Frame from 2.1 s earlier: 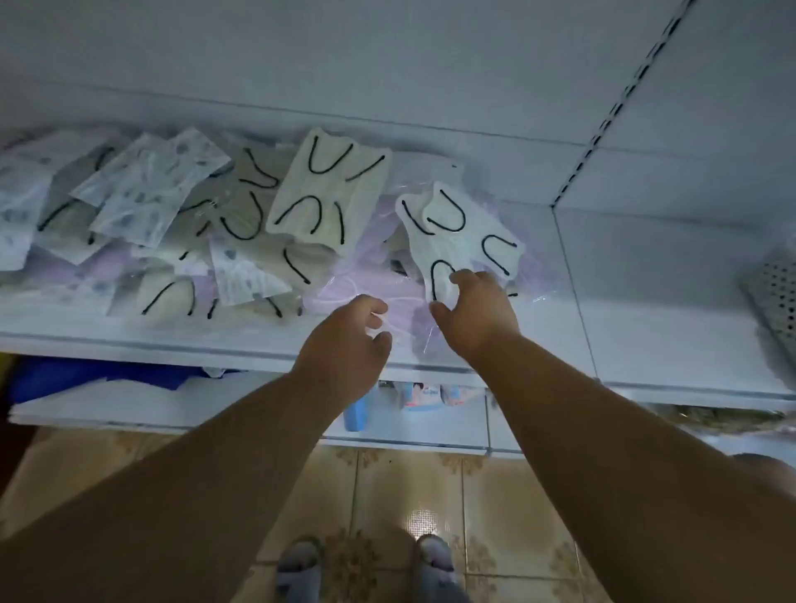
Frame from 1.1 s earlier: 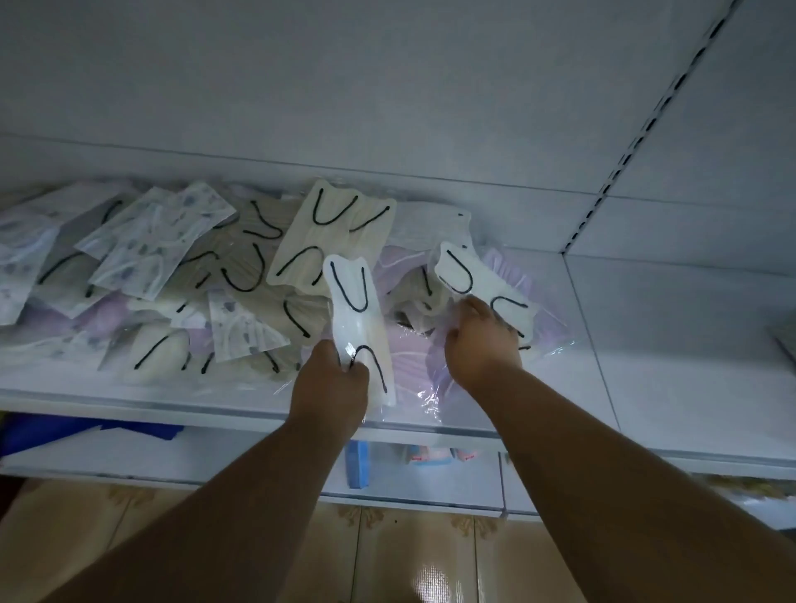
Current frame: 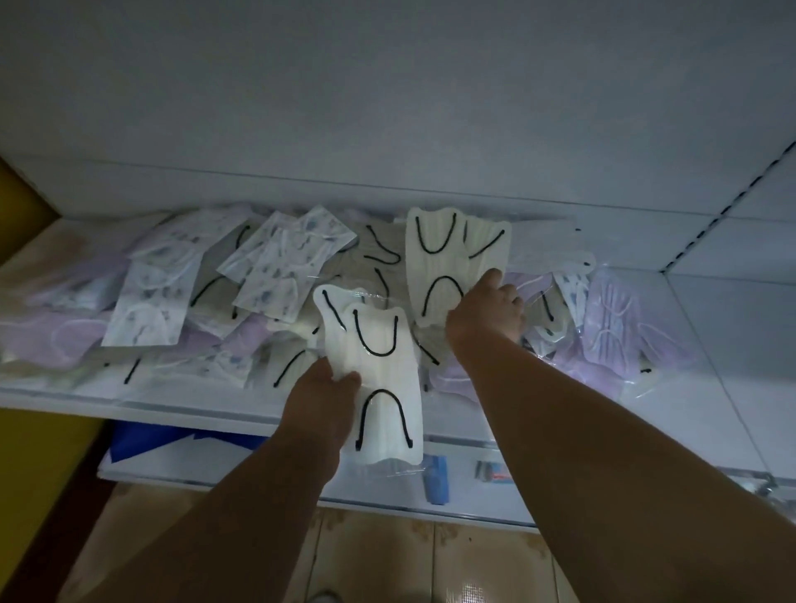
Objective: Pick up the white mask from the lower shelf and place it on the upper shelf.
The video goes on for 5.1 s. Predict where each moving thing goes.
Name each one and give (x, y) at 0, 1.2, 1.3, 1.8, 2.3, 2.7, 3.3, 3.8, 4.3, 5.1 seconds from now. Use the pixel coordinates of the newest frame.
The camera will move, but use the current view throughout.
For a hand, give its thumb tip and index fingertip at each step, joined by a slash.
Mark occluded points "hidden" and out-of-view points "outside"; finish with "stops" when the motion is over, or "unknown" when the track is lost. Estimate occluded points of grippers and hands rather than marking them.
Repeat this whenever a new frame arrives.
white masks with black ear loops: (377, 375) (376, 351) (387, 352) (353, 370) (356, 366) (365, 427) hidden hidden hidden outside
left hand: (354, 371)/(353, 359) (357, 349)/(351, 349) (371, 338)/(365, 345) (345, 378)/(330, 362) (347, 374)/(336, 365) (344, 446)/(335, 430) unknown
right hand: (466, 313)/(489, 282) (467, 330)/(462, 322) (435, 359)/(434, 351) (459, 320)/(453, 323) (477, 321)/(478, 320) (416, 442)/(423, 438) unknown

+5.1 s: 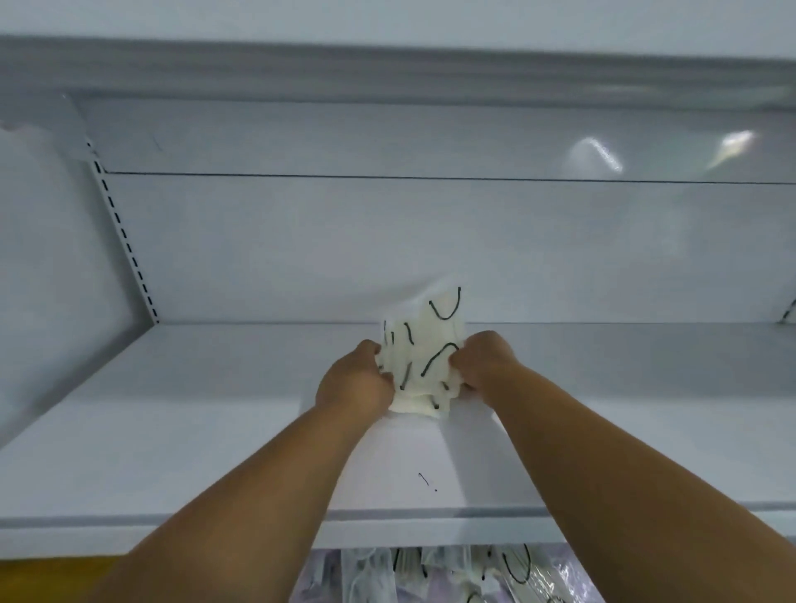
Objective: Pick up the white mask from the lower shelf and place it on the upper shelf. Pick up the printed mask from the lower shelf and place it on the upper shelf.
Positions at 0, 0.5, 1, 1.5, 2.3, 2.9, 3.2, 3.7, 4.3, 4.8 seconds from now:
white masks with black ear loops: (420, 352) (433, 360) (439, 364) stops
white masks with blue print: (449, 513) (449, 513) (449, 513) (449, 513) (449, 513) (422, 549) (398, 583) (395, 580) outside outside
left hand: (387, 371)/(375, 345) (396, 373)/(383, 344) (463, 472)/(456, 438) outside outside (409, 563)/(420, 571) (380, 593)/(387, 581) (385, 563)/(396, 574) outside outside
right hand: (459, 361)/(457, 362) (477, 361)/(480, 341) (525, 426)/(519, 394) outside (465, 596)/(460, 568) (437, 586)/(434, 582) (433, 546)/(437, 510) outside (385, 601)/(376, 591) outside

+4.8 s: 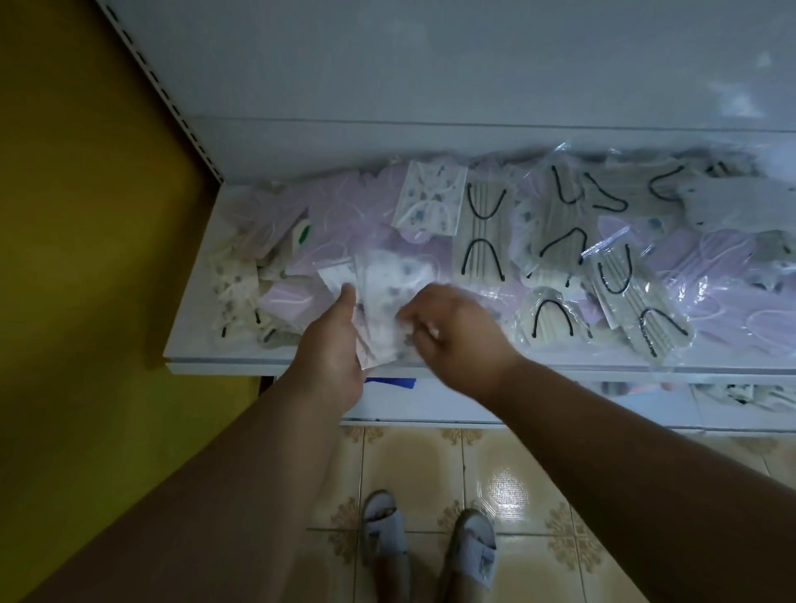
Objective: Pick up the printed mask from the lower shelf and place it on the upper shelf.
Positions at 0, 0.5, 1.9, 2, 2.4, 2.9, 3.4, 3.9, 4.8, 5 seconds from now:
white masks with blue print: (383, 302) (367, 311) (514, 440) (604, 519) hidden hidden hidden outside hidden hidden
left hand: (364, 290)/(376, 295) (350, 320)/(345, 301) (470, 458)/(466, 421) (549, 538)/(546, 492) outside unknown
right hand: (420, 325)/(403, 320) (428, 265)/(430, 226) (535, 465)/(563, 396) (638, 529)/(661, 458) unknown

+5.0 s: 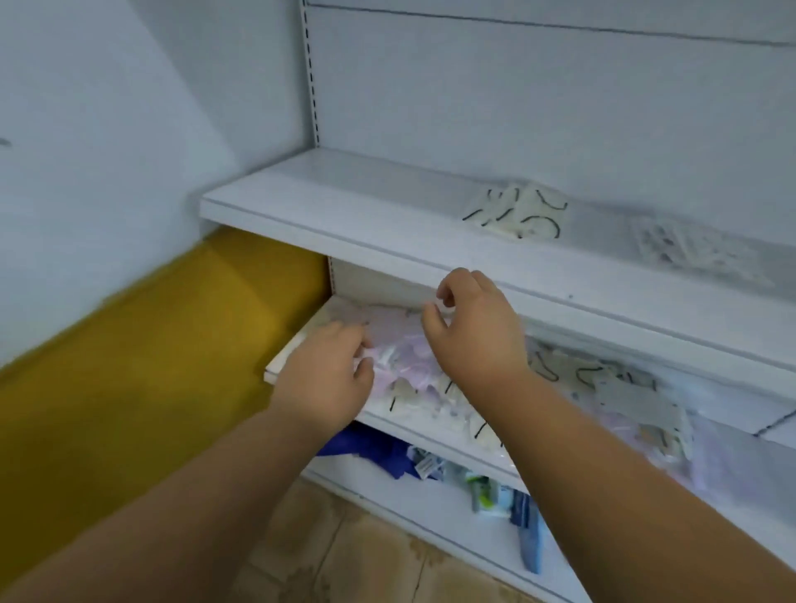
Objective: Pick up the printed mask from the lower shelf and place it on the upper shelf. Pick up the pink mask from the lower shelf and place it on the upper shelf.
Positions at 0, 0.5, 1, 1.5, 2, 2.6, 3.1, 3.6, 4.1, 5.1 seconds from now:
pink masks in clear wrappers: (357, 372) (357, 372) (353, 360) (361, 354) (375, 357) (373, 345) (349, 352) (334, 336) (313, 346) (289, 351)
left hand: (368, 353)/(371, 339) (311, 379)/(321, 368) (333, 357)/(342, 347) (350, 338)/(352, 346) (355, 357)/(358, 354) (365, 332)/(374, 348) (341, 347)/(341, 344) (319, 320)/(334, 333) (301, 346)/(302, 343) (274, 354)/(273, 347)
right hand: (432, 301)/(442, 300) (349, 373)/(358, 372) (354, 362)/(366, 333) (366, 350)/(365, 353) (409, 353)/(416, 335) (365, 353)/(363, 356) (382, 345)/(391, 333) (330, 348)/(330, 346) (359, 333)/(361, 324) (319, 342)/(330, 321)

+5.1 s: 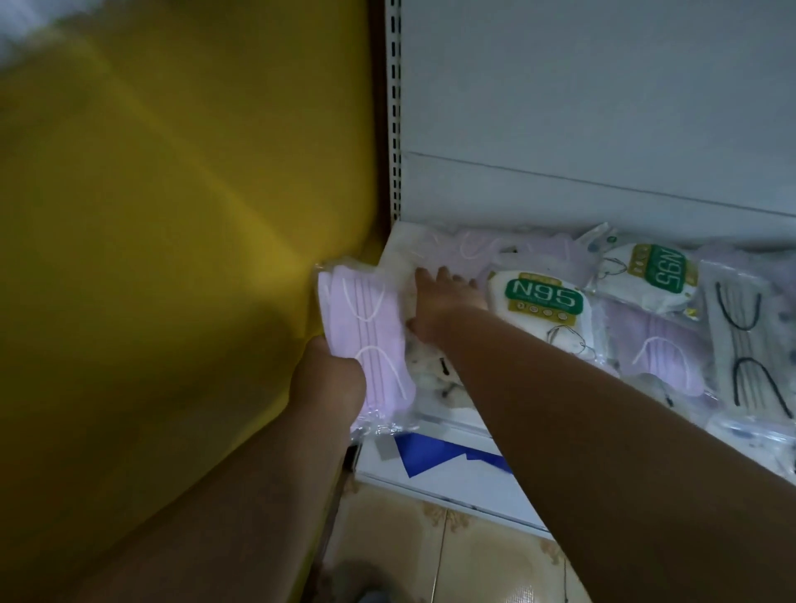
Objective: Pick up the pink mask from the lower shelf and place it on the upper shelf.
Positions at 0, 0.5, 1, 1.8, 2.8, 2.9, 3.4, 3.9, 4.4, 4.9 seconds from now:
pink masks in clear wrappers: (367, 344) (369, 316) (379, 323) (384, 311) (369, 305) (364, 306) (362, 311) (348, 347) outside hidden
left hand: (349, 363)/(337, 344) (369, 310)/(389, 324) (370, 335)/(360, 328) (377, 323)/(370, 320) (352, 334)/(336, 315) (341, 336)/(327, 314) (341, 338)/(330, 318) (351, 359)/(339, 353) (404, 506)/(409, 489) unknown
right hand: (419, 318)/(426, 272) (406, 355)/(399, 353) (423, 274)/(423, 250) (437, 214)/(438, 212) (433, 257)/(412, 248) (422, 266)/(400, 249) (413, 229)/(414, 214) (420, 318)/(391, 292) (449, 512)/(484, 444) outside

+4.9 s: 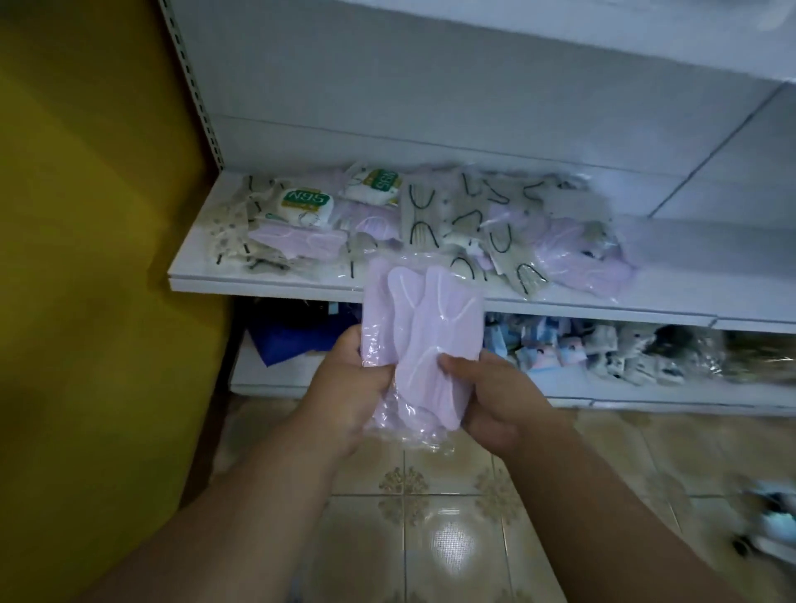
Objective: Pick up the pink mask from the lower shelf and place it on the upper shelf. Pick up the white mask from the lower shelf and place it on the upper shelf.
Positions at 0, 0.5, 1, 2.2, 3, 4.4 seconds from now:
pink masks in clear wrappers: (422, 348) outside outside outside outside hidden
left hand: (433, 371)/(407, 331) outside/(792, 286) outside outside outside/(786, 107) (495, 268)/(497, 260)
right hand: (436, 362)/(433, 350) outside outside outside outside (514, 287)/(516, 272)

